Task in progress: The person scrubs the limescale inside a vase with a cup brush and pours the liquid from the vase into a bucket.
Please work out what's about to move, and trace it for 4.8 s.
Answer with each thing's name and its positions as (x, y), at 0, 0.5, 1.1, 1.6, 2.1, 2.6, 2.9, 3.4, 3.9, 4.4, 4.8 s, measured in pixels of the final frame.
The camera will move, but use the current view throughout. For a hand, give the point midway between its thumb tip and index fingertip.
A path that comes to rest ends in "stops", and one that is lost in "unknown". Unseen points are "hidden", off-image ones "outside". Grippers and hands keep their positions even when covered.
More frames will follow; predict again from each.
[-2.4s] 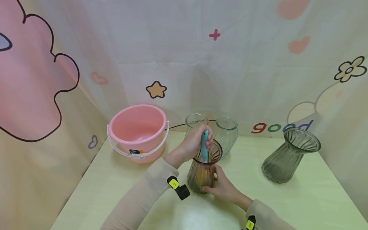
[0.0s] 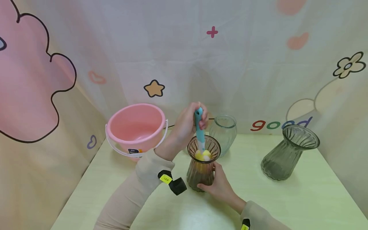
cup brush with teal handle and yellow sponge: (201, 144) (201, 144) (203, 159) (203, 147) (201, 143) (204, 159) (204, 159) (203, 157) (201, 142) (203, 159) (202, 159)
left hand: (202, 112) (201, 114) (206, 130) (205, 116) (201, 112) (207, 130) (207, 131) (205, 127) (202, 110) (206, 128) (205, 129)

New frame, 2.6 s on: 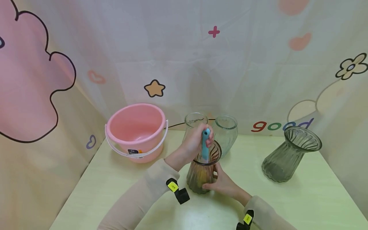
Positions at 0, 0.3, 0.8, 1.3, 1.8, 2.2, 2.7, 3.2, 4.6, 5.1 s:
cup brush with teal handle and yellow sponge: (205, 160) (205, 161) (204, 159) (202, 143) (204, 161) (203, 161) (202, 158) (200, 143) (204, 160) (201, 144)
left hand: (208, 131) (208, 132) (206, 129) (204, 111) (207, 129) (206, 130) (204, 127) (200, 110) (206, 129) (201, 111)

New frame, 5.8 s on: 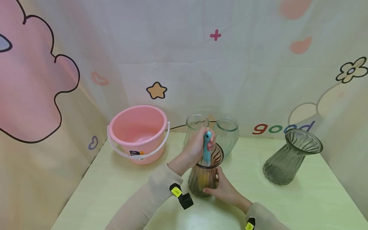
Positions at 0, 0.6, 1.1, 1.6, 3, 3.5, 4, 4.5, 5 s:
cup brush with teal handle and yellow sponge: (206, 164) (207, 164) (204, 147) (205, 158) (205, 148) (207, 164) (207, 165) (204, 151) (206, 161)
left hand: (210, 134) (211, 134) (206, 116) (207, 127) (207, 116) (212, 135) (212, 136) (206, 121) (208, 131)

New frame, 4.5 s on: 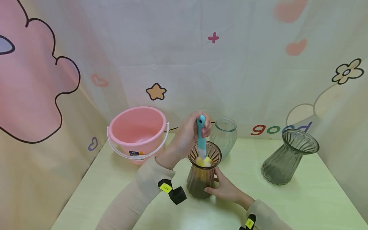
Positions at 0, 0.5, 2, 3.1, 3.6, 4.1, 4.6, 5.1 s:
cup brush with teal handle and yellow sponge: (202, 151) (204, 160) (202, 150) (204, 164) (203, 151) (203, 151) (204, 164) (204, 164)
left hand: (204, 121) (206, 131) (203, 118) (207, 135) (207, 120) (206, 121) (207, 136) (206, 135)

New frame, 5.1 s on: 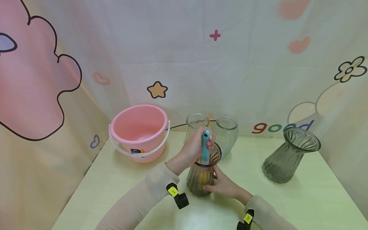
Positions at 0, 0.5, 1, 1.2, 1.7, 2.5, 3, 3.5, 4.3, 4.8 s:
cup brush with teal handle and yellow sponge: (205, 162) (204, 147) (205, 140) (205, 136) (199, 112) (166, 130) (166, 164) (169, 171) (172, 174) (170, 174)
left hand: (208, 133) (210, 116) (210, 105) (212, 100) (197, 64) (181, 84) (186, 123) (181, 134) (179, 143) (182, 142)

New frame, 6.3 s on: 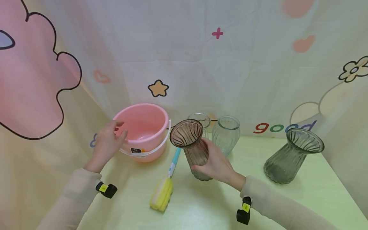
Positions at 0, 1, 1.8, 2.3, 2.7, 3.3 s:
pink and gray ribbed glass vase: (194, 151) (180, 106) (175, 99) (172, 100) (158, 100) (177, 136)
left hand: (130, 126) (120, 126) (119, 126) (119, 122) (157, 113) (177, 139)
right hand: (196, 150) (180, 109) (174, 101) (172, 101) (168, 109) (179, 137)

